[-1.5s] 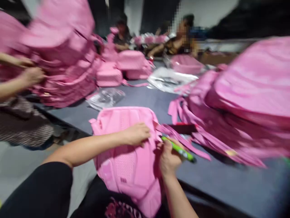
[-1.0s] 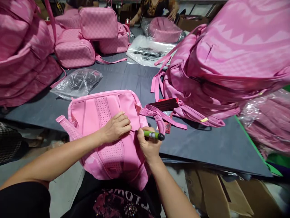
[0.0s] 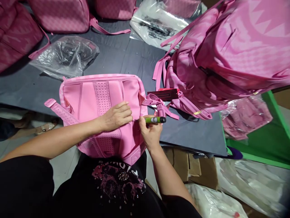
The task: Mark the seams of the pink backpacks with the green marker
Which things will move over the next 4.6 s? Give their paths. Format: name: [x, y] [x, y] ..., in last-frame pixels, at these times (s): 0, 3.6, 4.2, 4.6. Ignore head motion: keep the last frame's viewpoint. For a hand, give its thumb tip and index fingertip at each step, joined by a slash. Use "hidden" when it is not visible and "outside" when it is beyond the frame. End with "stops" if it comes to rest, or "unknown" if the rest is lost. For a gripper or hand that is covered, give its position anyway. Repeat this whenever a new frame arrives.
green marker: [152, 120] [131, 146] [132, 114] [131, 109]
pink backpack: [105, 116] [111, 143] [118, 138] [118, 134]
left hand: [129, 117]/[128, 119] [119, 119]/[133, 98] [119, 115]/[129, 94] [121, 118]/[132, 95]
right hand: [140, 118]/[140, 122] [123, 143]/[116, 141] [123, 116]/[131, 101] [126, 117]/[130, 98]

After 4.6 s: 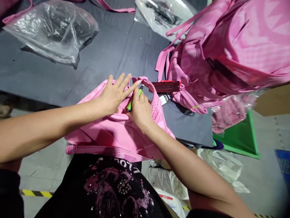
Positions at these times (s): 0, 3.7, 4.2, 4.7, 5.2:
green marker: [135, 99] hidden hidden hidden [118, 116]
pink backpack: [119, 124] [102, 113] [105, 113] [116, 124] [130, 135]
left hand: [123, 108]/[137, 82] [123, 102]/[124, 75] [114, 107]/[126, 77] [108, 101]/[123, 78] [103, 102]/[121, 78]

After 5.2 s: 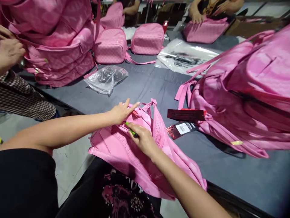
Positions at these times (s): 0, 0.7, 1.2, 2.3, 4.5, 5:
green marker: [131, 130] [131, 129] [130, 127] [128, 125] hidden hidden
pink backpack: [140, 151] [140, 146] [140, 145] [130, 135] hidden hidden
clear plastic bag of cards: [106, 79] [106, 79] [106, 79] [106, 79] [114, 90] [110, 90]
left hand: [123, 119]/[138, 103] [121, 117]/[131, 99] [121, 118]/[131, 100] [121, 117]/[131, 100] [116, 92]/[114, 89] unknown
right hand: [129, 131]/[124, 126] [129, 130]/[125, 124] [127, 127]/[124, 122] [125, 122]/[123, 120] unknown

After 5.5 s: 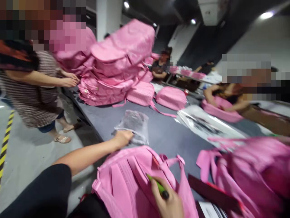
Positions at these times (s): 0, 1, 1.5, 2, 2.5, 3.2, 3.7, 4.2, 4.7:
green marker: [158, 187] [183, 149] [181, 169] [144, 174] [151, 174] [168, 201] [146, 179] hidden hidden
pink backpack: [138, 185] [141, 177] [151, 191] [150, 201] [145, 198] [147, 184] [144, 198] [143, 195] [137, 198]
small black card: hidden [164, 141] [163, 160] [140, 171] [141, 169] [140, 175] [141, 172] hidden hidden
left hand: [134, 137]/[133, 138] [127, 135]/[131, 135] [143, 168]/[145, 161] [133, 170]/[133, 151] [127, 169]/[125, 151] [143, 176]/[139, 167] [126, 167]/[124, 149] [127, 168]/[125, 153] [126, 165]/[125, 154]
right hand: [153, 182]/[150, 180] [170, 139]/[174, 146] [171, 162]/[170, 163] [147, 174]/[143, 175] [148, 174]/[144, 171] [159, 187]/[152, 175] [150, 180]/[147, 182] [143, 168]/[139, 169] [137, 166]/[137, 167]

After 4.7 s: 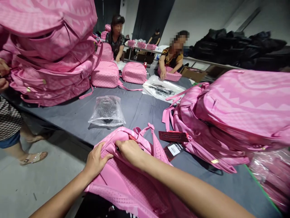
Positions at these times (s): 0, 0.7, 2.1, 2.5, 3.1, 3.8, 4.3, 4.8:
pink backpack: [127, 173] [147, 176] [110, 62] stops
pink backpack: [247, 103] [247, 103] [225, 88] outside [154, 155] [139, 145] [133, 160] [134, 164]
left hand: [111, 152]/[107, 143] [126, 159]/[128, 155] unknown
right hand: [119, 149]/[120, 149] [163, 195]/[161, 201] [203, 110]/[210, 106] outside [178, 194]/[177, 199] [163, 166]/[164, 166] [144, 166]/[140, 155] [145, 169]/[142, 165]

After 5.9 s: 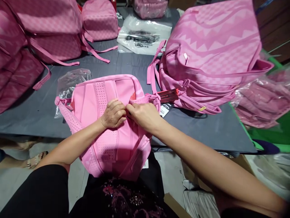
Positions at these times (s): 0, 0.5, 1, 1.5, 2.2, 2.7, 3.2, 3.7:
green marker: hidden hidden [129, 112] [132, 115] [139, 115] [146, 115] [164, 130] [156, 126]
pink backpack: [111, 126] [108, 128] [111, 125] [113, 122] [113, 129] [114, 136] [115, 131] [110, 119]
left hand: [125, 119]/[127, 114] [124, 119]/[124, 116] [125, 119]/[124, 116] [126, 119]/[124, 116] [105, 82]/[98, 73] [109, 82]/[100, 82] [139, 126]/[135, 116] [135, 123]/[133, 118]
right hand: [130, 110]/[130, 110] [131, 112]/[130, 112] [131, 112]/[130, 110] [129, 115]/[124, 113] [134, 106]/[130, 109] [146, 106]/[142, 99] [153, 127]/[151, 126] [145, 118]/[145, 123]

